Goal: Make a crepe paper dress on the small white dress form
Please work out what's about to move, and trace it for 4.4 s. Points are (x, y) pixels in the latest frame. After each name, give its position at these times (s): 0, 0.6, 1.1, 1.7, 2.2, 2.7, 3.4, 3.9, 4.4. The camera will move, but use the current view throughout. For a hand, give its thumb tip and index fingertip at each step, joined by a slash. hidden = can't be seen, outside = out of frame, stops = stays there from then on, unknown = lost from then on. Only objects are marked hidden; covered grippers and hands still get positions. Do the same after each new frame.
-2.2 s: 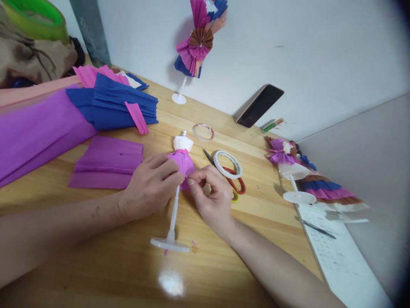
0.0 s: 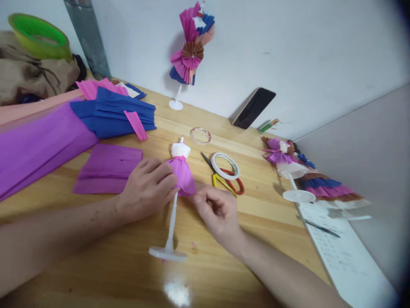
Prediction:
small white dress form with purple skirt: (179, 168) (179, 169) (173, 159) (213, 145) (220, 156) (226, 155) (182, 131) (169, 124) (169, 127)
left hand: (176, 180)/(173, 186) (180, 185)/(179, 193) (173, 194)/(172, 203) (200, 190)/(187, 212) (208, 200)/(195, 222) (198, 198)/(193, 216) (194, 185)/(183, 200) (187, 174)/(181, 188) (184, 172)/(180, 190)
right hand: (192, 196)/(197, 210) (178, 215)/(187, 228) (176, 204)/(183, 212) (182, 190)/(181, 203) (182, 197)/(180, 223) unknown

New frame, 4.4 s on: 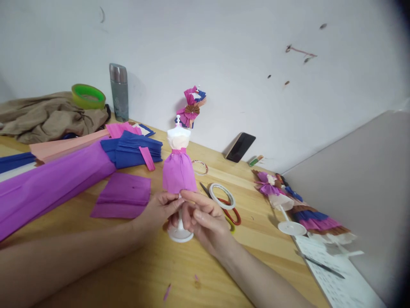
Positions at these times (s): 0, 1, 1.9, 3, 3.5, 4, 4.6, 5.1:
small white dress form with purple skirt: (179, 163) (186, 164) (203, 167) (204, 171) (203, 177) (205, 174) (201, 172) (195, 171)
left hand: (190, 198)/(185, 215) (189, 204)/(180, 207) (186, 188)/(184, 202) (182, 183)/(172, 202) (186, 183)/(170, 199) (181, 177)/(176, 189) (189, 172)/(188, 172) (195, 178)/(194, 159)
right hand: (196, 214)/(182, 193) (187, 199)/(183, 199) (190, 198)/(188, 198) (191, 196)/(192, 206) (188, 198)/(190, 212) (188, 197)/(190, 209) (186, 194)/(188, 208) (182, 195)/(187, 211)

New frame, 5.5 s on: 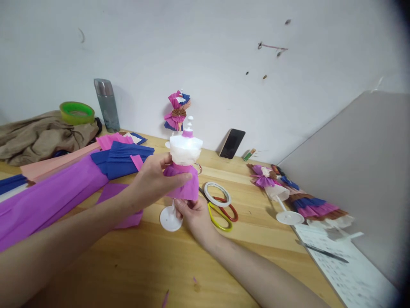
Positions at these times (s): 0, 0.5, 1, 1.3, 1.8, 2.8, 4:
small white dress form with purple skirt: (183, 171) (191, 167) (192, 165) (191, 166) (186, 165) (191, 167) (187, 171)
left hand: (192, 175)/(190, 168) (171, 140)/(178, 154) (177, 167)/(181, 155) (196, 170)/(196, 154) (192, 159)/(192, 153) (196, 164)/(198, 157) (193, 157)/(195, 143)
right hand: (173, 198)/(179, 212) (179, 190)/(184, 202) (180, 185)/(185, 196) (178, 188)/(183, 198) (211, 170)/(207, 165) (195, 168)/(203, 172) (193, 166)/(194, 171)

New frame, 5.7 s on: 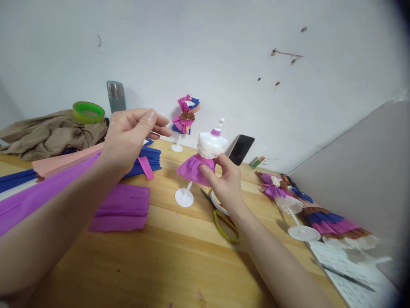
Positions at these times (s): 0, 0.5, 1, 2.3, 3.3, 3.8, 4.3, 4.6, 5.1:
small pink crepe paper strip: (146, 168) (146, 168) (135, 167) (191, 190) (220, 179) (230, 170) (226, 163) (172, 208) (122, 206)
right hand: (200, 165)/(201, 158) (222, 161)/(222, 174) (190, 293)/outside (199, 188)/(206, 193) (226, 165)/(233, 179) (232, 163)/(233, 166) (246, 170)/(233, 176) (206, 206)/(187, 217) (149, 256)/(130, 239)

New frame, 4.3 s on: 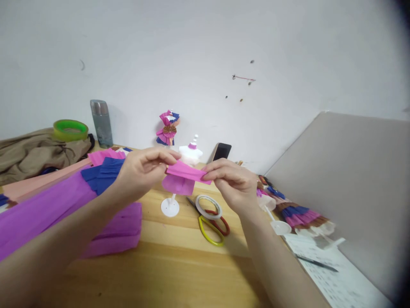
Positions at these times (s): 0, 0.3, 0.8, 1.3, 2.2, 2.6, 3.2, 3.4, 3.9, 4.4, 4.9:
small pink crepe paper strip: (188, 172) (149, 214) (104, 221) (104, 221) (104, 221) (104, 221) (104, 221) (104, 221) (104, 221) (104, 221) hidden
folded purple crepe paper piece: (120, 231) (120, 231) (106, 232) (118, 233) (123, 236) (125, 236) (123, 237) (115, 243) (105, 264) (115, 248) (129, 226)
pleated blue crepe paper bundle: (104, 175) (104, 175) (104, 175) (104, 175) (112, 181) (115, 167) (73, 144) (46, 130) (93, 174) (114, 184) (111, 193)
left hand: (168, 166)/(175, 168) (81, 94)/(82, 100) (92, 111)/(96, 123) (94, 112)/(91, 138) (125, 171)/(126, 154) (123, 164)/(127, 163) unknown
right hand: (215, 176)/(202, 182) (184, 211)/(166, 224) (135, 273)/(115, 257) (144, 232)/(142, 220) (148, 227)/(141, 222) (149, 228)/(141, 224) (148, 229)/(138, 225) (147, 233)/(131, 233) (140, 249)/(120, 258) (146, 236)/(129, 238) (150, 229)/(140, 217)

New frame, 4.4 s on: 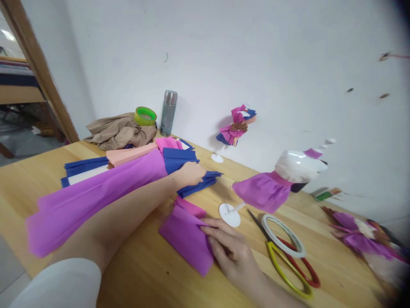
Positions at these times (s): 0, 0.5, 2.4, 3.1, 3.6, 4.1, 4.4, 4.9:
folded purple crepe paper piece: (188, 237) (194, 217) stops
pleated blue crepe paper bundle: (191, 171) (206, 182) stops
bunch of pink, peach and brown crepe paper: (146, 150) (146, 150) (167, 144) (162, 164) (169, 158) stops
long white crepe paper sheet: (88, 175) (88, 175) (88, 175) (88, 175) (88, 175) (105, 168) (107, 165) (103, 162)
left hand: (202, 181)/(202, 174) (204, 167)/(199, 154) (162, 130)/(163, 131) (191, 171)/(187, 164) (173, 141)/(169, 140) (168, 151)/(159, 152) (165, 146)/(160, 141) (158, 135)/(158, 138)
right hand: (212, 237)/(196, 230) (211, 229)/(201, 212) (211, 231)/(200, 212) stops

